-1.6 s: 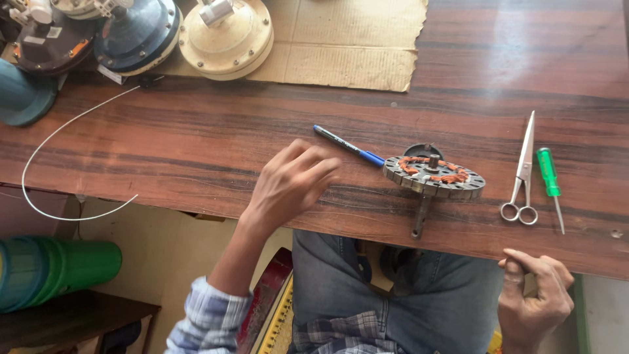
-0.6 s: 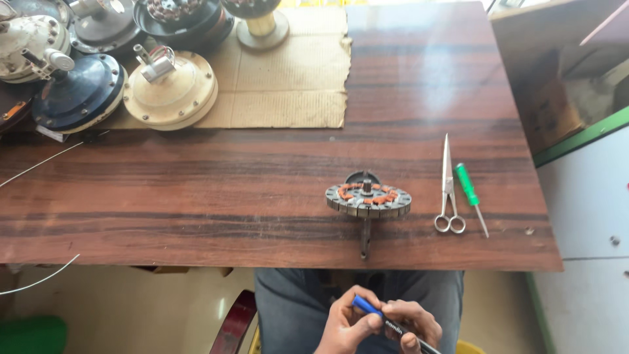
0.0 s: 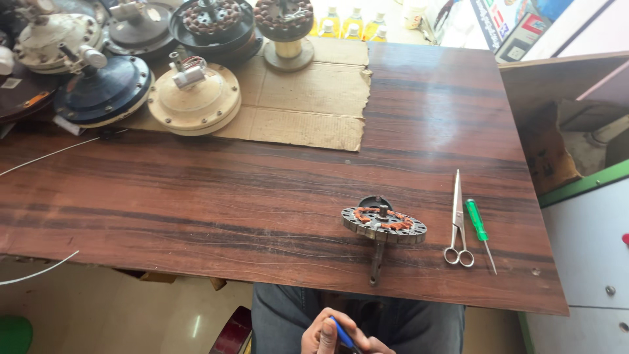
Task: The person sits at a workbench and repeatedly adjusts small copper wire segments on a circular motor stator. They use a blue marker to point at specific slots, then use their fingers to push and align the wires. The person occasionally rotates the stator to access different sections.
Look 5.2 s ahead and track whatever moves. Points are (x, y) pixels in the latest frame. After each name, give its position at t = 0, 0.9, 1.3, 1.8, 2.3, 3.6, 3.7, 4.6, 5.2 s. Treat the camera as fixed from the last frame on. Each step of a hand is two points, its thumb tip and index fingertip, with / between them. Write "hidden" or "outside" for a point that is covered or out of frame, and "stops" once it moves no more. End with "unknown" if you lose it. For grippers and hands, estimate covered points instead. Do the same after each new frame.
grey and blue marker pen: (354, 347) outside (458, 305) (452, 293) (448, 293) (438, 338) (390, 329) (354, 343) outside
blue marker cap: (341, 331) hidden hidden hidden hidden (289, 237) (306, 266) (310, 301) (352, 335)
left hand: (327, 321)/(350, 325) (353, 253)/(350, 229) (381, 249)/(385, 228) (390, 256)/(393, 234) (389, 256)/(392, 233) (264, 210)/(289, 210) (268, 223)/(283, 219) (278, 254)/(285, 245) (345, 342)/(385, 321)
right hand: (358, 348)/(347, 339) outside/(480, 328) (416, 272)/(424, 254) (414, 265)/(419, 254) (413, 267)/(418, 255) (405, 311)/(426, 300) (383, 334)/(385, 298) (344, 344)/(354, 331) outside

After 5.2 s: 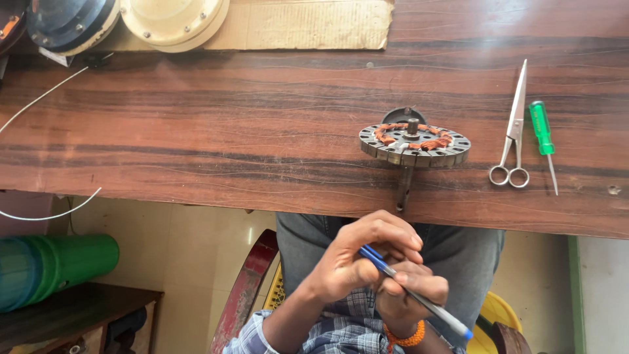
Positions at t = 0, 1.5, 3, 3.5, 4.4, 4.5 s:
grey and blue marker pen: (417, 293) (293, 142) stops
blue marker cap: (374, 258) (263, 152) stops
left hand: (363, 269)/(411, 244) (231, 157)/(229, 153) (218, 161)/(192, 155) (230, 161)/(229, 160) (271, 178)/(269, 178) (268, 185)/(267, 183)
right hand: (390, 293)/(407, 278) (421, 268)/(418, 267) unknown

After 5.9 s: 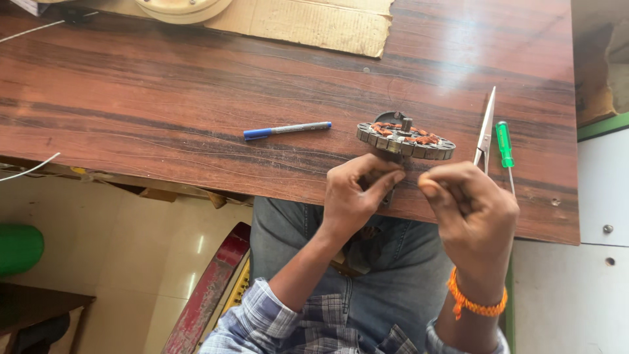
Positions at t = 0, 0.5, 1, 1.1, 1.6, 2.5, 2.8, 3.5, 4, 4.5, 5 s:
circular motor stator with shaft: (405, 141) (403, 139) (406, 140) (407, 139) (406, 139) (408, 139) (405, 141) (411, 143) (411, 144) (408, 141) (403, 124)
thin copper wire strand: (413, 178) (413, 134) (416, 127) (413, 128) (406, 129) (422, 111) (469, 119) (442, 170) (419, 181) hidden hidden
left hand: (399, 172)/(397, 165) (392, 169)/(388, 171) (399, 170)/(396, 173) (397, 166)/(396, 170) (401, 162)/(399, 167) (400, 153)/(399, 158) (423, 172)/(427, 142) (405, 160)/(428, 122) (409, 161)/(432, 130) (397, 150)/(426, 125) (383, 138)/(416, 112)
right hand: (427, 178)/(432, 180) (424, 124)/(427, 121) (426, 116)/(429, 114) (423, 115)/(424, 112) (418, 117)/(418, 111) (439, 97)/(439, 96) (486, 116)/(485, 115) (473, 213)/(468, 207) (416, 226)/(410, 218) (456, 191)/(465, 171) (396, 153)/(407, 145)

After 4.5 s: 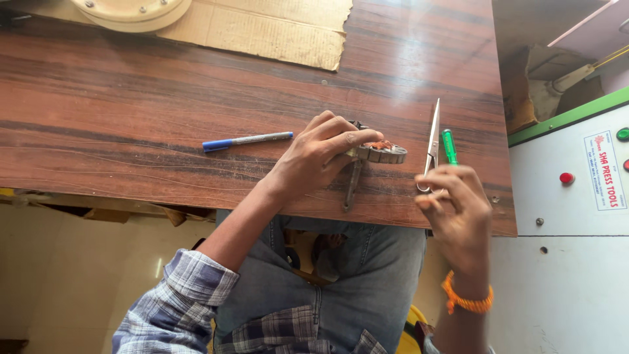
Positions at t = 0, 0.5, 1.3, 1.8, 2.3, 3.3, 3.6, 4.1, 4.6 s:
circular motor stator with shaft: (366, 149) (360, 134) (355, 145) (351, 140) (350, 140) (360, 143) (361, 142) stops
thin copper wire strand: hidden hidden hidden hidden (355, 138) (376, 152) (363, 158) (364, 141) (364, 125)
left hand: (356, 158)/(380, 134) (343, 147)/(371, 122) (334, 154)/(365, 131) (337, 183)/(346, 178) (350, 164)/(349, 162) (355, 160)/(373, 114) (353, 161)/(379, 126) (353, 175)/(350, 171) (357, 157)/(353, 158)
right hand: (410, 194)/(417, 176) (355, 161)/(365, 153) (363, 187)/(350, 168) (369, 199)/(369, 199) (366, 133)/(367, 128) (389, 162)/(388, 157) (366, 173)/(361, 165) (381, 174)/(386, 170) (377, 113)/(379, 111)

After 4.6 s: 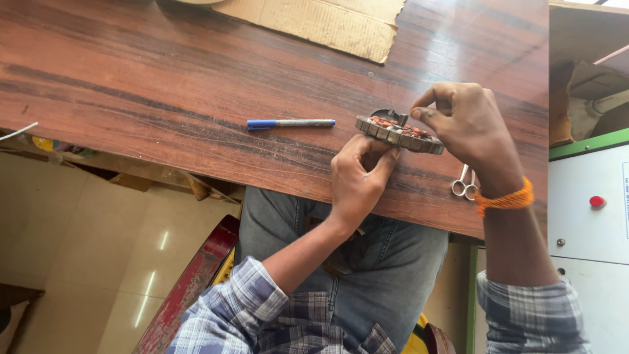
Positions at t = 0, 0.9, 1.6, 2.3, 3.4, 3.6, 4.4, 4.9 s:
circular motor stator with shaft: (400, 134) (400, 140) (397, 132) (400, 133) (397, 137) (394, 135) (381, 135) (396, 136)
thin copper wire strand: (406, 122) (421, 150) (417, 136) (413, 124) hidden hidden (381, 123) hidden
left hand: (395, 153)/(391, 153) (393, 153)/(420, 129) (391, 175)/(392, 173) (393, 148)/(389, 148) (373, 155)/(413, 140) (372, 171)/(389, 168) (371, 155)/(371, 157) (378, 153)/(407, 107)
right hand: (420, 111)/(421, 110) (432, 158)/(428, 151) (414, 198)/(411, 189) (425, 116)/(426, 113) (391, 184)/(387, 177) (396, 201)/(395, 193) (394, 114)/(391, 112) (439, 127)/(436, 126)

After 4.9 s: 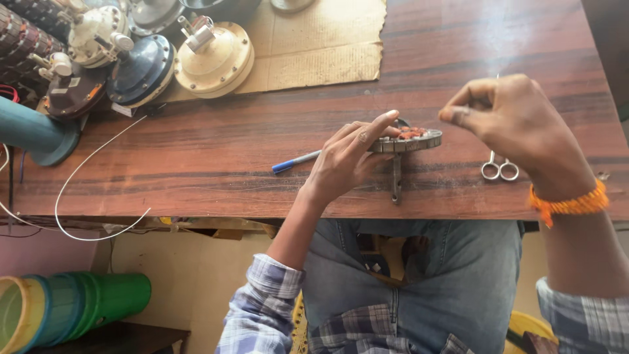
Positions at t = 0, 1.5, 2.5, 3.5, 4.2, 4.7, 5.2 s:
thin copper wire strand: hidden (394, 131) (428, 134) hidden (406, 121) (443, 108) (422, 154)
left hand: (393, 159)/(395, 112) (394, 155)/(393, 162) (399, 157)/(406, 108) (395, 180)/(405, 171) (403, 156)/(405, 154) (403, 152)/(413, 101) (400, 153)/(416, 122)
right hand: (447, 115)/(447, 115) (400, 122)/(400, 119) (438, 132)/(436, 133) (431, 199)/(426, 193) (413, 106)/(415, 103) (457, 94)/(460, 89) (436, 167)/(430, 159)

